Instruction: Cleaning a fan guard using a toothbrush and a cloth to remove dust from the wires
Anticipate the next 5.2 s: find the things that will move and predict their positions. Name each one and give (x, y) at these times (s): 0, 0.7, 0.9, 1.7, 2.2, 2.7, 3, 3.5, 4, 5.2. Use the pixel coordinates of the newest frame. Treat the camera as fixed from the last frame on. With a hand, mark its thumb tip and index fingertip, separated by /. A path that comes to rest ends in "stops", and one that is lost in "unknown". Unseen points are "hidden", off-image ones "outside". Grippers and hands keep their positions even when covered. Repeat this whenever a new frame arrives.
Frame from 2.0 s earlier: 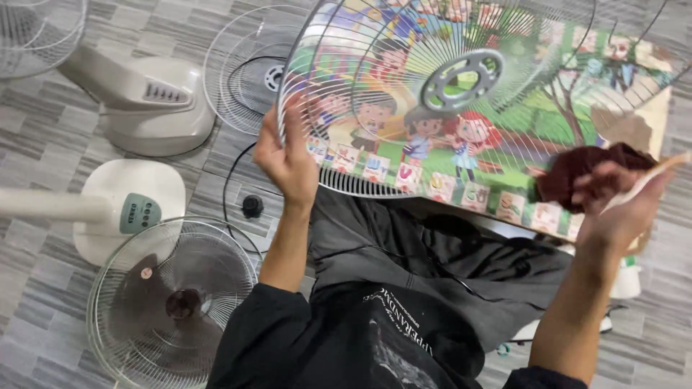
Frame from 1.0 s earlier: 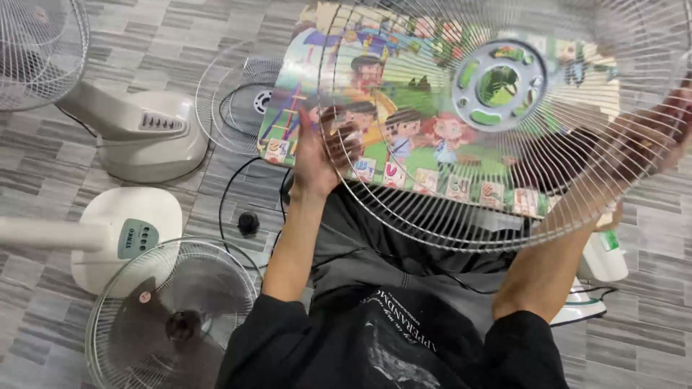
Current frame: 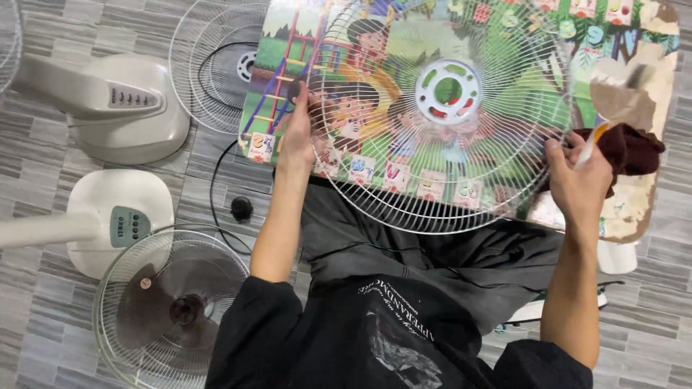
white wire fan guard: (443, 97) (427, 94) (422, 98) (410, 96) stops
orange and white toothbrush: (600, 130) (611, 88) (562, 99) (530, 103) (512, 97) (399, 109) (409, 115) (409, 128) (403, 131) (392, 113)
left hand: (299, 86)/(314, 95) (303, 80)/(315, 94) (337, 95)/(315, 96) (354, 104)/(296, 90) (342, 105)/(307, 90) (377, 170)/(340, 130) (379, 172)/(343, 132) stops
right hand: (558, 141)/(569, 155) (579, 115)/(587, 114) (533, 124)/(543, 126) (497, 128)/(521, 102) (504, 120)/(514, 95) (422, 123)/(414, 108) (428, 130)/(420, 116) (428, 140)/(419, 128) (423, 146)/(414, 133) (409, 137)/(402, 128)

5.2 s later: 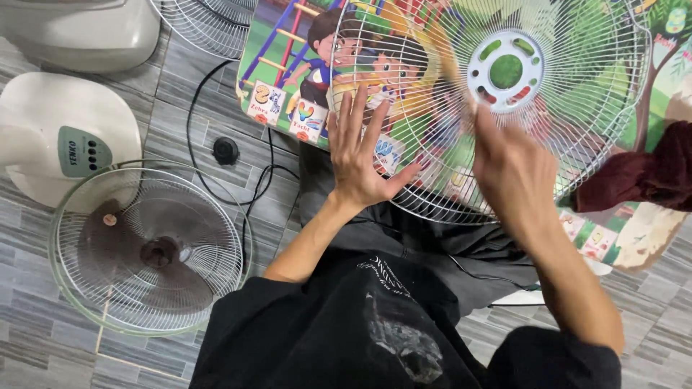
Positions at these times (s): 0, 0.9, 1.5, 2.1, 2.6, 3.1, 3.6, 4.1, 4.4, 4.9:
orange and white toothbrush: (465, 92) (444, 80) (425, 41) (440, 74) (492, 75) (454, 88) (516, 44) (544, 46) (461, 122) (502, 149)
left hand: (428, 165)/(388, 102) (423, 161)/(386, 100) (424, 162)/(375, 97) (426, 162)/(373, 94) stops
right hand: (479, 134)/(471, 116) (456, 117)/(452, 94) (441, 77)/(438, 58) (452, 108)/(445, 89) (505, 96)/(503, 86) (474, 117)/(471, 94) (512, 81)/(513, 63) (529, 84)/(522, 69) (477, 153)/(470, 128) (513, 172)/(513, 146)

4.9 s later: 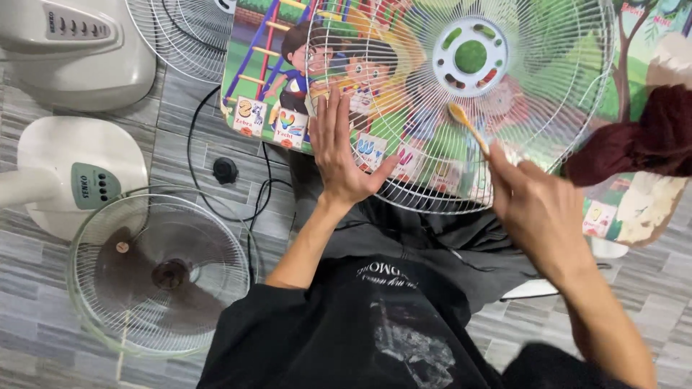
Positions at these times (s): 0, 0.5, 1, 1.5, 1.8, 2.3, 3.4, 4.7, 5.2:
orange and white toothbrush: (478, 138) (498, 125) (505, 113) (508, 124) (522, 94) (496, 45) (464, 64) (528, 146) (510, 190)
right hand: (492, 159)/(488, 133) (511, 148)/(506, 129) (513, 139)/(506, 122) (531, 144)/(523, 131) (541, 119)/(536, 112) (503, 91)/(493, 63) (479, 103)/(476, 91) (545, 181)/(535, 165) (531, 213)/(527, 191)

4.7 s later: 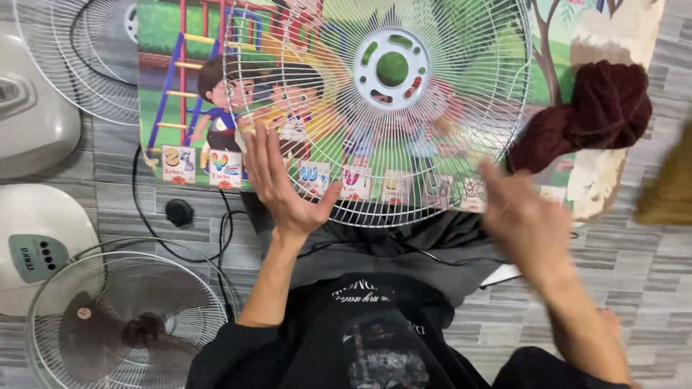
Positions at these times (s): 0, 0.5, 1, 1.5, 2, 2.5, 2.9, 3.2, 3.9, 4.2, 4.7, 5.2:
orange and white toothbrush: (467, 150) (459, 195) outside (488, 81) (447, 18) (334, 23) outside (339, 14) (344, 11) (342, 12) outside (364, 16)
right hand: (490, 182)/(477, 167) (483, 215)/(474, 194) (481, 10)/(477, 13) (502, 105)/(499, 93) (458, 55)/(457, 47) (358, 52)/(353, 35) (361, 32)/(358, 20) (352, 41)/(350, 31) (361, 36)/(365, 35) (357, 43)/(354, 42) (375, 20)/(376, 18) (380, 30)/(380, 36)

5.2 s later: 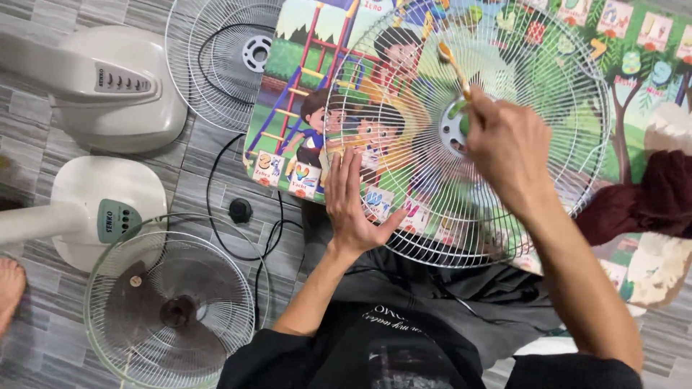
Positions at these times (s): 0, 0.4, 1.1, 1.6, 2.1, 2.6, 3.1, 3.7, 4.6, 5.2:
white wire fan guard: (470, 130) (471, 127) (472, 132) (471, 140) (494, 143) (494, 143) (494, 143) (494, 143) (466, 139) (469, 135)
orange and white toothbrush: (460, 76) (445, 65) (447, 69) outside outside (647, 293) (610, 294) (647, 304) (417, 203) (401, 160)
dark maroon cloth: (647, 202) (647, 202) (647, 202) (647, 202) (625, 224) (599, 207) (621, 216) (659, 224) (637, 228) (637, 228)
left hand: (406, 206)/(357, 154) (404, 209)/(356, 155) (407, 210)/(358, 155) (404, 228)/(360, 171) (640, 290)/(646, 248) (559, 249)/(573, 244) (623, 261)/(628, 244) outside/(676, 273) (403, 217)/(351, 153) (411, 215)/(357, 149)
right hand: (472, 89)/(470, 93) (454, 85)/(460, 86) (453, 96)/(458, 97) (671, 237)/outside outside/(691, 303) (648, 313)/(611, 307) (610, 309)/(582, 313) (663, 306)/(636, 316) (439, 231)/(429, 209) (418, 195)/(411, 172)

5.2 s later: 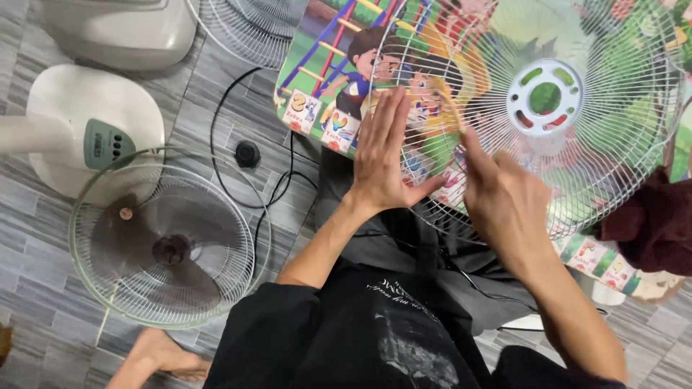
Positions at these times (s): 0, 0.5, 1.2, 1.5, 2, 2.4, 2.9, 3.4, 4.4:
white wire fan guard: (535, 99) (539, 103) (544, 98) (541, 97) (548, 89) (544, 91) (545, 86) (542, 90) (538, 91)
orange and white toothbrush: (457, 117) (474, 98) (467, 97) (490, 33) outside (540, 6) (499, 22) (507, 26) (518, 13)
right hand: (469, 159)/(465, 132) (491, 140)/(483, 112) (482, 141)/(476, 111) (492, 80)/(492, 52) (531, 53)/(533, 27) (541, 46)/(547, 29) (520, 68)/(517, 25) (515, 80)/(510, 44) (529, 43)/(525, 48)

